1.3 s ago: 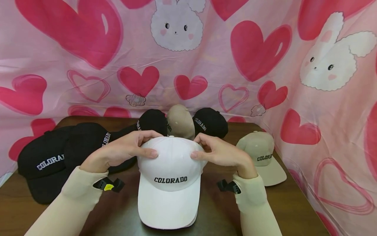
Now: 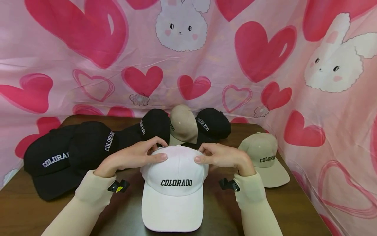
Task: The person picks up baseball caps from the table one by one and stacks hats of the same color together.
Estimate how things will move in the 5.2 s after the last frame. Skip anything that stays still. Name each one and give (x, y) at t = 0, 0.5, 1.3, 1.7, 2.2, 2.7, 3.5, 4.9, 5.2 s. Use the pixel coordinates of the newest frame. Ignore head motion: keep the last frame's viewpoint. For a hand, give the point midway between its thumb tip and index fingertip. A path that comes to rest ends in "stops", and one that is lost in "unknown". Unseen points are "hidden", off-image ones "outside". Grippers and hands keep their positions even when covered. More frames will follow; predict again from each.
white COLORADO baseball cap: (175, 184) (175, 185) (172, 186) (172, 183) (172, 178) (171, 176) (167, 180) stops
black COLORADO baseball cap: (98, 143) (98, 143) (98, 143) (98, 143) (98, 143) (98, 143) (98, 143) (98, 143) (102, 151)
left hand: (164, 153) (163, 158) (163, 158) (163, 157) (164, 152) (163, 151) (150, 137) (74, 130) (73, 139)
right hand: (197, 161) (197, 162) (196, 163) (195, 161) (194, 155) (194, 154) (197, 147) (182, 144) (179, 147)

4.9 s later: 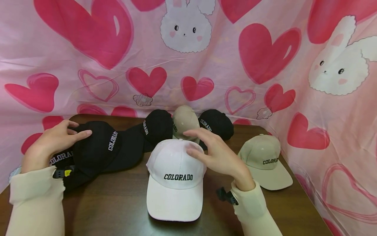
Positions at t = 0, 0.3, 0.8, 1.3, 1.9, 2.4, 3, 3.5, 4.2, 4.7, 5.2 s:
black COLORADO baseball cap: (107, 146) (109, 150) (109, 150) (107, 136) (101, 134) (96, 148) (104, 168) (112, 177) (104, 183) (103, 175) (97, 178)
left hand: (79, 129) (78, 138) (81, 138) (92, 121) (96, 116) (94, 125) (103, 147) (106, 154) (90, 148) (93, 144) (96, 147)
right hand: (185, 145) (182, 148) (182, 149) (182, 149) (178, 149) (162, 150) (140, 149) (143, 163) (136, 155) (129, 147) (122, 154)

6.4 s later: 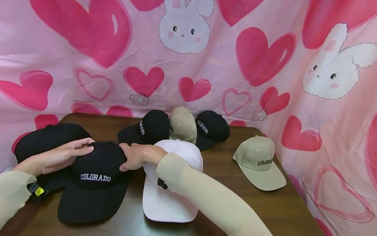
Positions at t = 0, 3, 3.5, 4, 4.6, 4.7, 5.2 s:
black COLORADO baseball cap: (96, 181) (74, 209) stops
black COLORADO baseball cap: (50, 144) hidden (77, 159) (92, 181) (112, 187) (117, 188) (111, 188)
right hand: (116, 159) (152, 144) (140, 146) (129, 160) (136, 164) (139, 162) (140, 158)

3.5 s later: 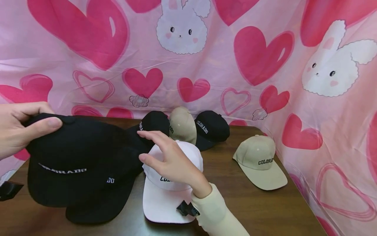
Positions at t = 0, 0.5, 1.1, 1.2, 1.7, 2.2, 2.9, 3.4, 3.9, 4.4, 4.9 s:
black COLORADO baseball cap: (74, 161) (88, 182) (108, 188) (114, 188) (108, 189) (98, 180) (96, 181) (98, 183) (97, 183) stops
left hand: (55, 123) (82, 145) (89, 160) (88, 163) (77, 156) (75, 142) (83, 148) (86, 150) (82, 152) (81, 151) (79, 150)
right hand: (138, 147) (127, 160) (135, 165) (137, 163) (138, 158) (130, 150) (125, 155) (126, 158) (120, 159) (118, 164) (114, 166)

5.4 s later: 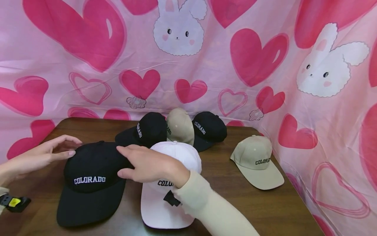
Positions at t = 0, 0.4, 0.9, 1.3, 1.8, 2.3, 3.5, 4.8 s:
black COLORADO baseball cap: (146, 131) (146, 131) (146, 131) (146, 131) (146, 135) (148, 132) (128, 151) (100, 173)
left hand: (75, 148) (81, 137) (102, 136) (116, 144) (117, 146) (115, 146) (99, 115) (72, 128)
right hand: (116, 161) (148, 128) (166, 123) (165, 126) (162, 134) (165, 128) (153, 116) (129, 136)

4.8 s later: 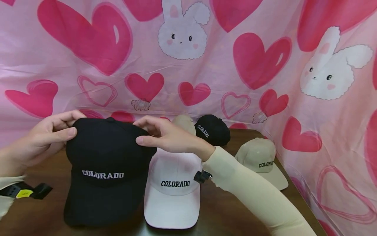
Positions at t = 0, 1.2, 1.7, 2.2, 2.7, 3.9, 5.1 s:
black COLORADO baseball cap: (108, 170) (90, 182) (94, 180) stops
left hand: (80, 128) (76, 144) (80, 146) (82, 147) (83, 148) (81, 149) (89, 138)
right hand: (134, 137) (115, 151) (117, 150) (116, 153) (114, 157) (116, 164) (165, 129)

